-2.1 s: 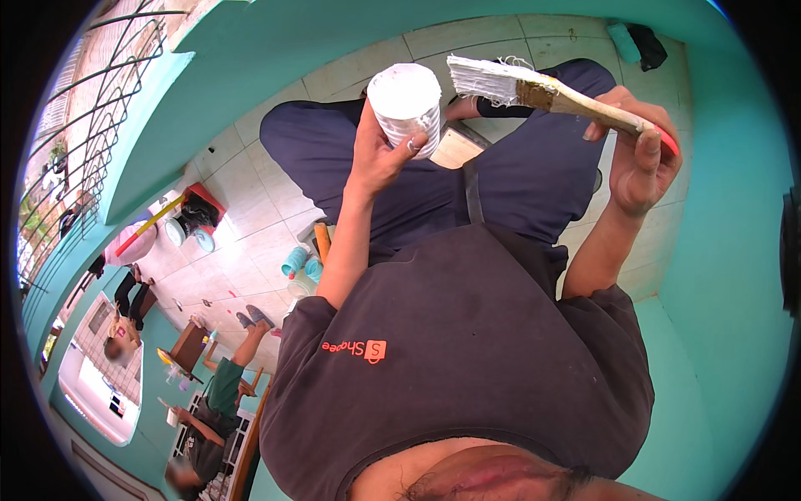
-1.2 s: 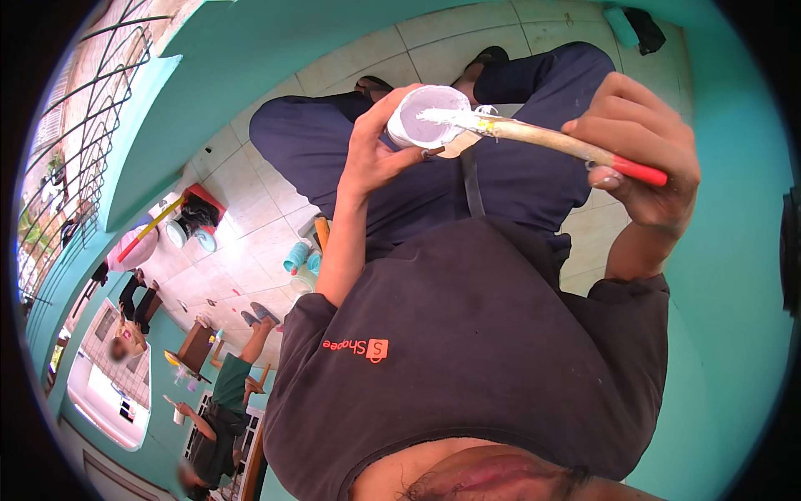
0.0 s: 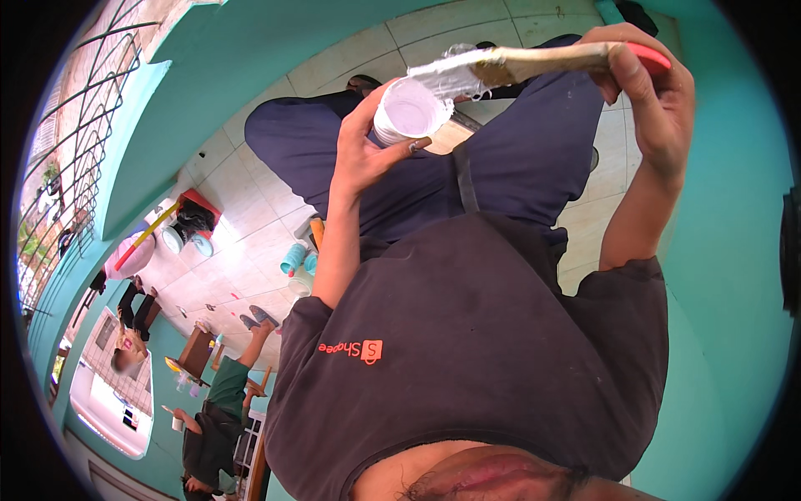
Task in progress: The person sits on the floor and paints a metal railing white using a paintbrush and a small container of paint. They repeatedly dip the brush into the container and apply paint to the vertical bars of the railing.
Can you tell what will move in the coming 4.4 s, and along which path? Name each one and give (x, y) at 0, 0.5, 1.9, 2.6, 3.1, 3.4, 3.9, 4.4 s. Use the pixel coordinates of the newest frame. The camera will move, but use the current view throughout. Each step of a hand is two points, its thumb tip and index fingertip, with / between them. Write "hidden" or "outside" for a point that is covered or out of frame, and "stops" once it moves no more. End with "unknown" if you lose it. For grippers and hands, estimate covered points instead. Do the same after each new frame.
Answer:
paintbrush with red-tipped wooden handle: (532, 63) (501, 55) (521, 62) (555, 44) (516, 62) (527, 63) (553, 49) (535, 51)
left hand: (424, 142)/(403, 85) (438, 124)/(412, 80) (431, 122)/(406, 78) (430, 128)/(404, 82) (428, 128)/(407, 83) (425, 128)/(403, 82) (421, 128)/(397, 83) (430, 133)/(405, 83)
right hand: (619, 54)/(587, 39) (589, 61)/(544, 61) (604, 76)/(565, 71) (639, 78)/(596, 67) (599, 78)/(559, 70) (608, 82)/(569, 71) (628, 75)/(596, 82) (589, 63)/(578, 88)

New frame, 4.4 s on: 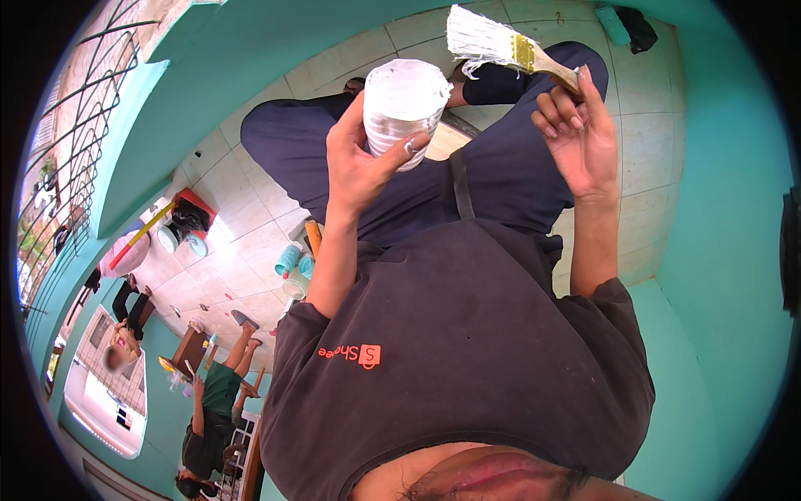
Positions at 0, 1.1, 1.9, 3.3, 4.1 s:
small white paint cup: (404, 110) (387, 109) (389, 106) (378, 102) (389, 106)
paintbrush with red-tipped wooden handle: (533, 58) (536, 69) (528, 79) (534, 75) (524, 78)
left hand: (426, 140)/(401, 89) (409, 137)/(385, 87) (414, 139)/(383, 86) (406, 133)/(371, 84) (415, 135)/(382, 84)
right hand: (587, 70)/(575, 96) (613, 85)/(578, 92) (610, 88)/(572, 92) (611, 87)/(576, 94) (605, 93)/(566, 87)

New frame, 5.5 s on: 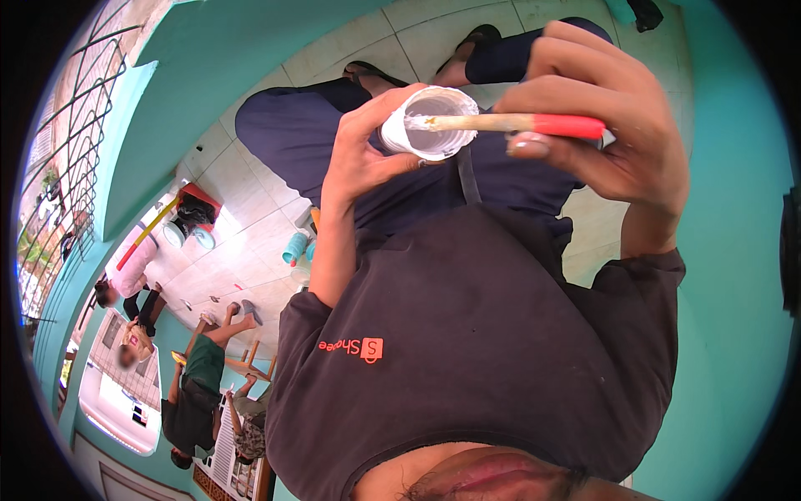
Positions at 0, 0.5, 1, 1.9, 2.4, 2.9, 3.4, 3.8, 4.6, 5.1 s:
small white paint cup: (431, 124) (405, 136) (402, 135) (395, 80) (393, 89) (388, 86) (387, 71) (405, 3) hidden hidden
paintbrush with red-tipped wooden handle: (501, 123) (435, 135) (431, 135) (515, 66) (532, 86) (524, 90) (529, 63) outside hidden hidden
left hand: (427, 159)/(424, 93) (427, 173)/(422, 100) (424, 173)/(420, 100) (418, 120)/(386, 60) (419, 119)/(390, 63) (414, 118)/(386, 62) (414, 102)/(386, 44) (445, 57)/outside unknown
right hand: (510, 172)/(517, 100) (449, 146)/(459, 125) (450, 149)/(454, 124) (603, 85)/(576, 58) (612, 122)/(573, 89) (590, 110)/(567, 90) (615, 94)/(588, 74) unknown

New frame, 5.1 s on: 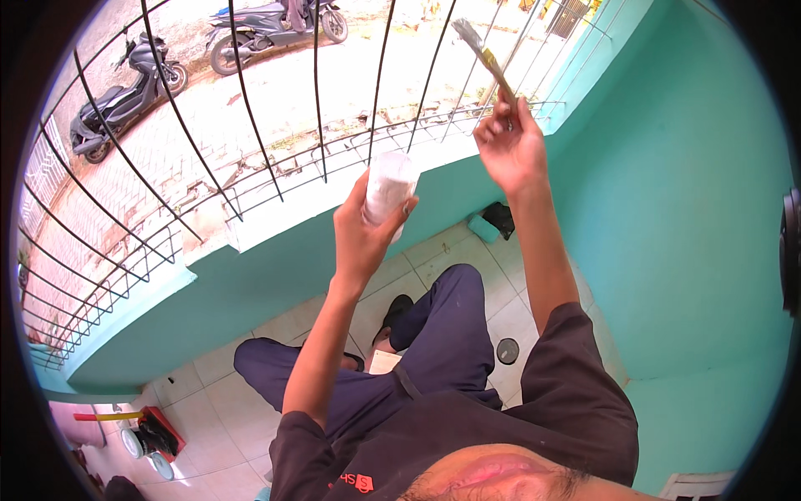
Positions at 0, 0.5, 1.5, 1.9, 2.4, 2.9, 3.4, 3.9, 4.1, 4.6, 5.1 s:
small white paint cup: (389, 190) (368, 309) (356, 319) (355, 320) (353, 319) (351, 318) (349, 319) stops
paintbrush with red-tipped wooden handle: (493, 68) (521, 4) (514, 6) (506, 4) (514, 10) (523, 1) (515, 1) (501, 21) (503, 28) (510, 25) (511, 24)
left hand: (413, 205)/(388, 172) (382, 320)/(363, 294) (368, 330)/(348, 308) (366, 329)/(346, 309) unknown
right hand: (522, 99)/(500, 93) (542, 17)/(525, 21) (541, 19)/(524, 29) (528, 14)/(518, 22) (537, 19)/(523, 27) (540, 8)/(526, 16) (533, 13)/(522, 19) (521, 33)/(510, 38) (527, 42)/(514, 46) (529, 39)/(514, 43) (526, 34)/(514, 37)

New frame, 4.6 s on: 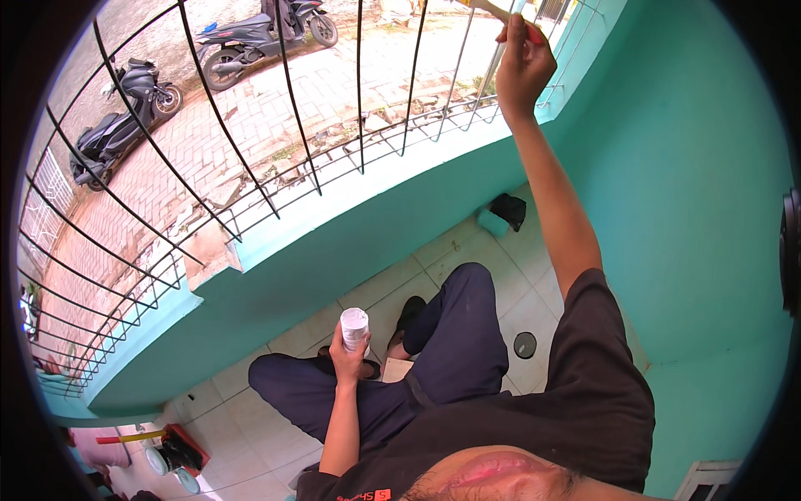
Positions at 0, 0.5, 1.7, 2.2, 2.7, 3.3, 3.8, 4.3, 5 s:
paintbrush with red-tipped wooden handle: (493, 9) (494, 7) (471, 43) (477, 40) (488, 28) (518, 47) (480, 54) (469, 62) (489, 68)
right hand: (515, 22)/(500, 28) (511, 17)/(500, 21) (497, 51)/(490, 56) (508, 53)/(494, 59) (514, 40)/(499, 51) (502, 39)/(493, 39) (493, 62)/(487, 60) (486, 73)/(482, 74) (491, 73)/(486, 73)

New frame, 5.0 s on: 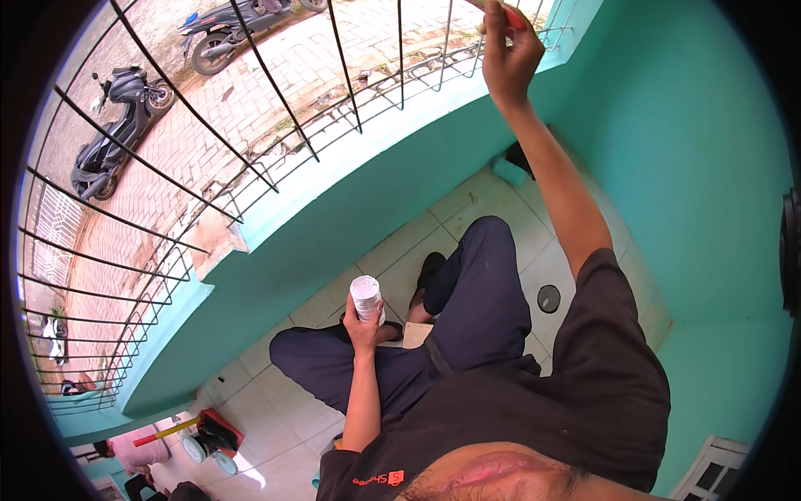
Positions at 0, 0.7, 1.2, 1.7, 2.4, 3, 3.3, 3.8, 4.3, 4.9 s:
paintbrush with red-tipped wooden handle: (483, 4) (448, 24) (443, 41) (452, 20) (451, 18) (449, 19) (459, 6) (445, 21) (443, 39) (434, 49)
right hand: (486, 8)/(481, 11) (466, 33)/(470, 32) (459, 46)/(464, 45) (468, 31)/(469, 30) (471, 28)/(476, 27) (471, 31)/(474, 30) (477, 24)/(480, 24) (469, 34)/(475, 34) (466, 48)/(472, 47) (455, 56)/(461, 53)

